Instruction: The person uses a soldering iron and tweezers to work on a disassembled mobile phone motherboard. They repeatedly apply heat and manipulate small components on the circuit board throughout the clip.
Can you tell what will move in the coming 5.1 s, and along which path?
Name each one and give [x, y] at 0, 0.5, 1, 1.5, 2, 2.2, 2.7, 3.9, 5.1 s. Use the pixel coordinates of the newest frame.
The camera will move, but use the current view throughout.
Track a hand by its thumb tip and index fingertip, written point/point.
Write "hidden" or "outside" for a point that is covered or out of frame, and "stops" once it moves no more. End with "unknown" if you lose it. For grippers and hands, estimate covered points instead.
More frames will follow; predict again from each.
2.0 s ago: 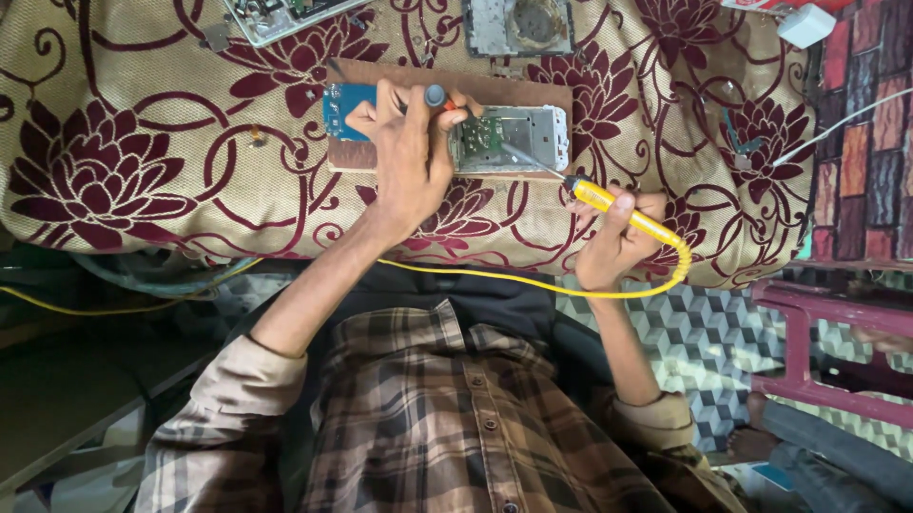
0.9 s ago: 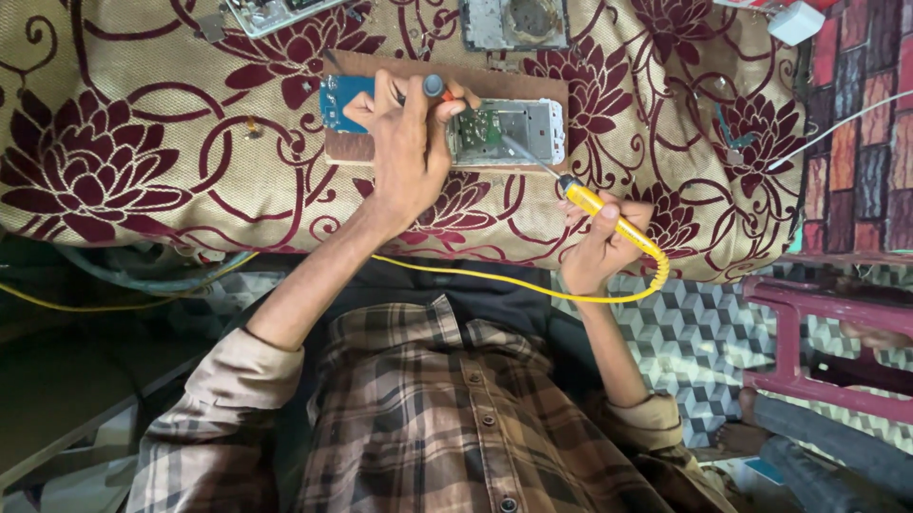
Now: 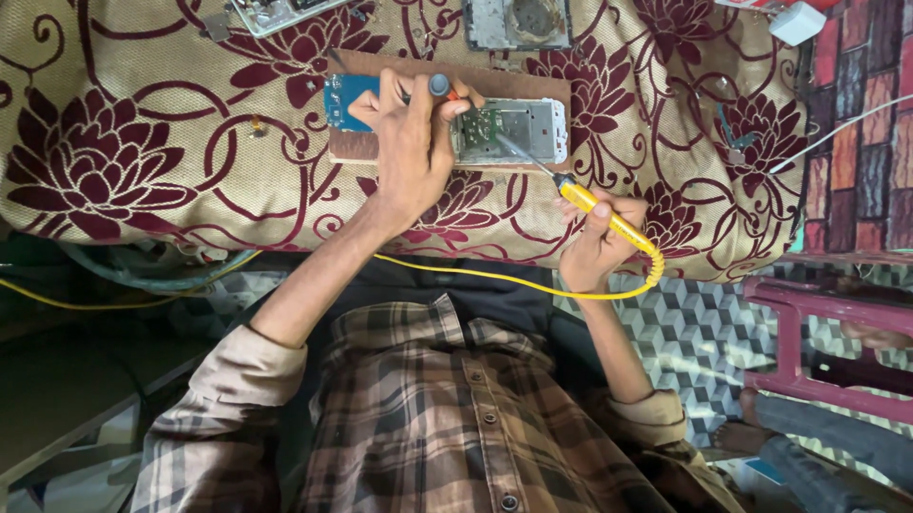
yellow soldering iron: [583, 200] [583, 204] [583, 205] [577, 206] [573, 203] [573, 201] [577, 206] [585, 198] [621, 152]
left hand: [451, 101]/[455, 97] [450, 103]/[450, 97] [455, 101]/[454, 98] [448, 106]/[451, 98] [442, 106]/[447, 99] [443, 108]/[448, 101] [440, 112]/[446, 101] [445, 125]/[453, 108] [453, 121]/[466, 106]
right hand: [601, 203]/[598, 199] [598, 210]/[597, 208] [599, 212]/[596, 210] [594, 212]/[591, 206] [584, 212]/[584, 203] [581, 209]/[582, 201] [589, 212]/[589, 209] [599, 197]/[600, 207] [651, 140]/[647, 176]

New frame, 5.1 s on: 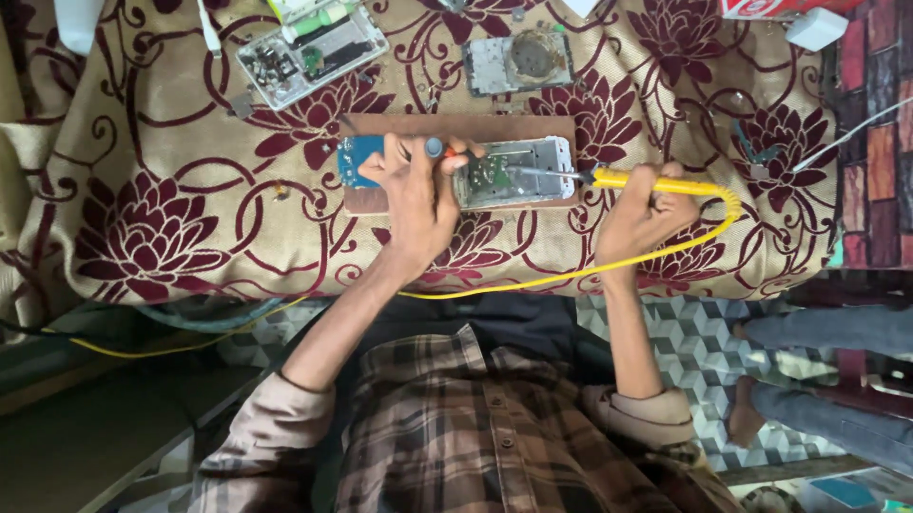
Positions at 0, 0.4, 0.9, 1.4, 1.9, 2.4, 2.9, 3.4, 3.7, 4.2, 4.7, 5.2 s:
yellow soldering iron: [618, 180] [618, 179] [613, 201] [599, 193] [579, 135] [593, 180] [581, 185] [577, 178] [563, 120] [538, 85] [490, 83] [512, 96]
orange screwdriver with grey cap: [447, 151] [443, 149] [445, 150] [437, 147] [422, 142] [416, 144] [417, 137] [414, 144] [410, 139] [401, 137] [403, 134] [407, 132]
left hand: [444, 165]/[453, 151] [443, 163]/[450, 150] [443, 164]/[452, 152] [436, 161]/[442, 149] [421, 161]/[421, 140] [419, 152]/[418, 138] [419, 152]/[421, 129] [417, 154]/[414, 134] [413, 152]/[413, 131] [406, 153]/[408, 128] [406, 149]/[405, 128] [411, 147]/[411, 126]
right hand: [647, 166]/[647, 201] [650, 169]/[634, 196] [650, 195]/[616, 199] [634, 183]/[600, 190] [590, 108]/[596, 143] [638, 159]/[601, 182] [631, 160]/[591, 168] [605, 158]/[587, 175] [573, 93]/[594, 129] [520, 54]/[548, 81] [448, 64]/[460, 64] [508, 80]/[506, 78]

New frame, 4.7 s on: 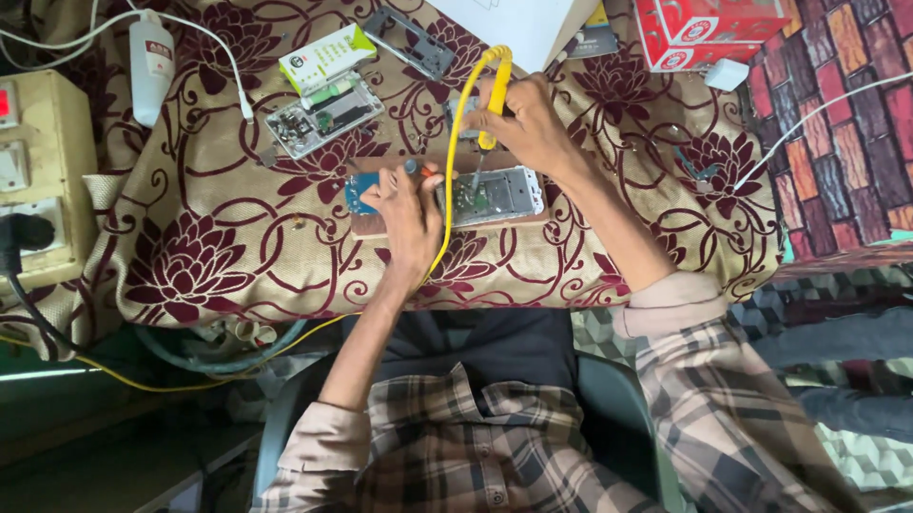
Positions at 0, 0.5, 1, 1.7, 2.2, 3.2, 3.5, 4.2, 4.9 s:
yellow soldering iron: [489, 128] [506, 137] [557, 169] [573, 188] [550, 165] [591, 193] [582, 211] [590, 225] [588, 233]
orange screwdriver with grey cap: [424, 171] [426, 170] [428, 173] [430, 175] [429, 172] [432, 172] [430, 175] [449, 187] [449, 189]
left hand: [427, 183]/[426, 166] [430, 183]/[430, 165] [431, 186]/[434, 167] [432, 188]/[434, 164] [431, 187]/[435, 168] [434, 183]/[432, 165] [435, 181]/[436, 170] [450, 196]/[455, 185] [450, 200]/[455, 191]
right hand: [457, 116]/[465, 117] [502, 125]/[500, 125] [559, 158]/[558, 171] [590, 166]/[572, 181] [555, 145]/[558, 164] [615, 184]/[598, 179] [601, 210]/[596, 197] [607, 229]/[599, 215] [605, 238]/[600, 225]

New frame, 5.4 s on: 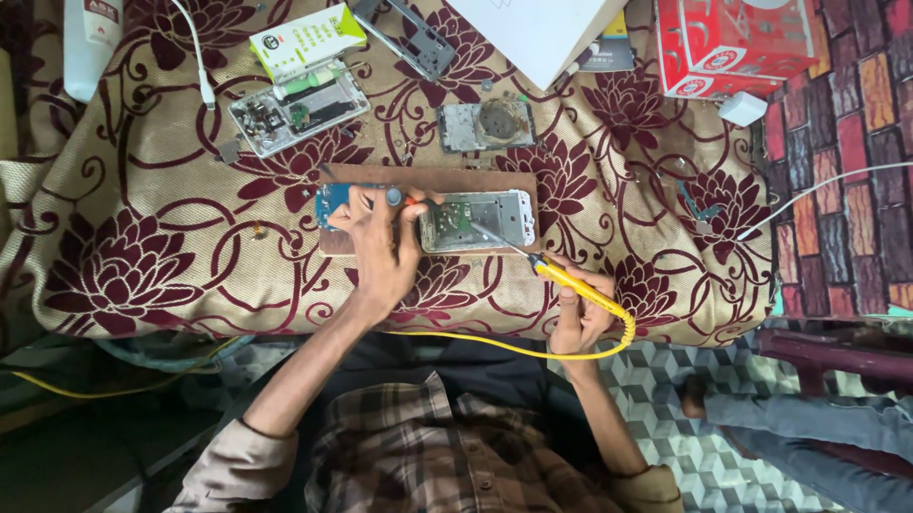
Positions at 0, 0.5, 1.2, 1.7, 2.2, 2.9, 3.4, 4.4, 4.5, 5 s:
yellow soldering iron: [555, 274] [539, 288] [569, 238] [589, 244] [569, 262] [560, 257] [559, 258] [558, 258] [555, 261] [559, 270]
right hand: [565, 286]/[570, 271] [555, 298]/[557, 290] [591, 255]/[588, 240] [622, 255]/[610, 247] [599, 261]/[586, 255] [586, 260]/[577, 253] [588, 262]/[579, 254] [585, 264]/[577, 256] [580, 268]/[575, 259] [586, 279]/[582, 268]

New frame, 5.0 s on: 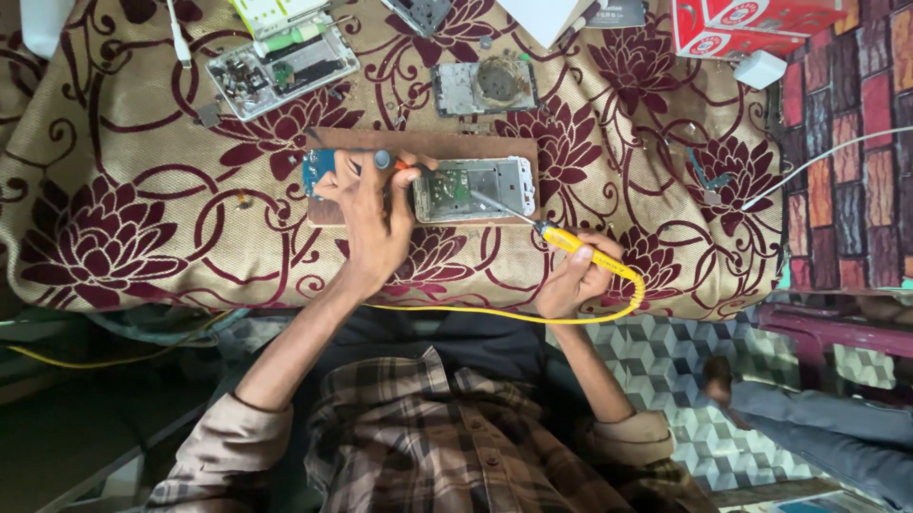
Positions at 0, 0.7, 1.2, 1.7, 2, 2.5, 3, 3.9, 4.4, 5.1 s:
yellow soldering iron: [561, 239] [558, 236] [548, 240] [549, 238] [556, 240] [556, 238] [555, 239] [556, 232] [545, 219] outside
orange screwdriver with grey cap: [397, 164] [396, 164] [395, 165] [394, 166] [394, 167] [393, 166] [393, 166] [385, 165] [362, 154] [322, 141]
left hand: [403, 173]/[408, 167] [403, 176]/[411, 172] [403, 175]/[408, 167] [403, 174]/[408, 168] [402, 174]/[406, 171] [403, 171]/[405, 170] [402, 171]/[402, 170] [388, 172]/[391, 163] [369, 168]/[374, 155] [333, 140]/[329, 116]
right hand: [588, 249]/[584, 237] [587, 245]/[579, 233] [575, 249]/[570, 237] [572, 248]/[569, 236] [582, 250]/[577, 236] [582, 248]/[576, 236] [582, 247]/[576, 236] [579, 237]/[572, 230] [568, 225]/[559, 217] outside

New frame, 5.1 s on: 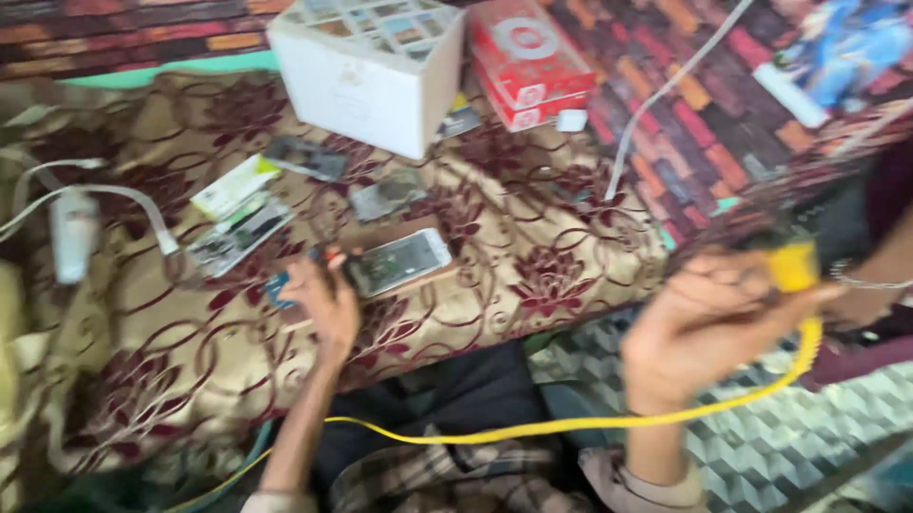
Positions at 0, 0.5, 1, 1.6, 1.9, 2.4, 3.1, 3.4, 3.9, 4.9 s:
yellow soldering iron: [789, 264] [486, 195] [434, 171] [445, 174] [442, 168] [428, 162] [524, 171] [505, 210] [509, 231] [523, 260]
orange screwdriver with grey cap: [327, 258] [327, 253] [334, 252] [335, 243] [335, 246] [332, 242] [338, 249] [336, 250] [350, 248] [354, 273]
left hand: [333, 255]/[327, 241] [333, 255]/[330, 239] [341, 249]/[343, 236] [343, 247]/[342, 234] [344, 247]/[345, 240] [343, 241]/[342, 235] [345, 254]/[338, 241] [347, 250]/[350, 243] [357, 251]/[356, 245] [362, 282]/[362, 272]
right hand: [816, 310]/[760, 292] [496, 193]/[497, 188] [431, 162]/[437, 171] [450, 157]/[454, 168] [445, 157]/[448, 165] [429, 154]/[432, 162] [554, 169]/[524, 178] [534, 205]/[510, 207] [535, 226]/[510, 231] [550, 252]/[526, 262]

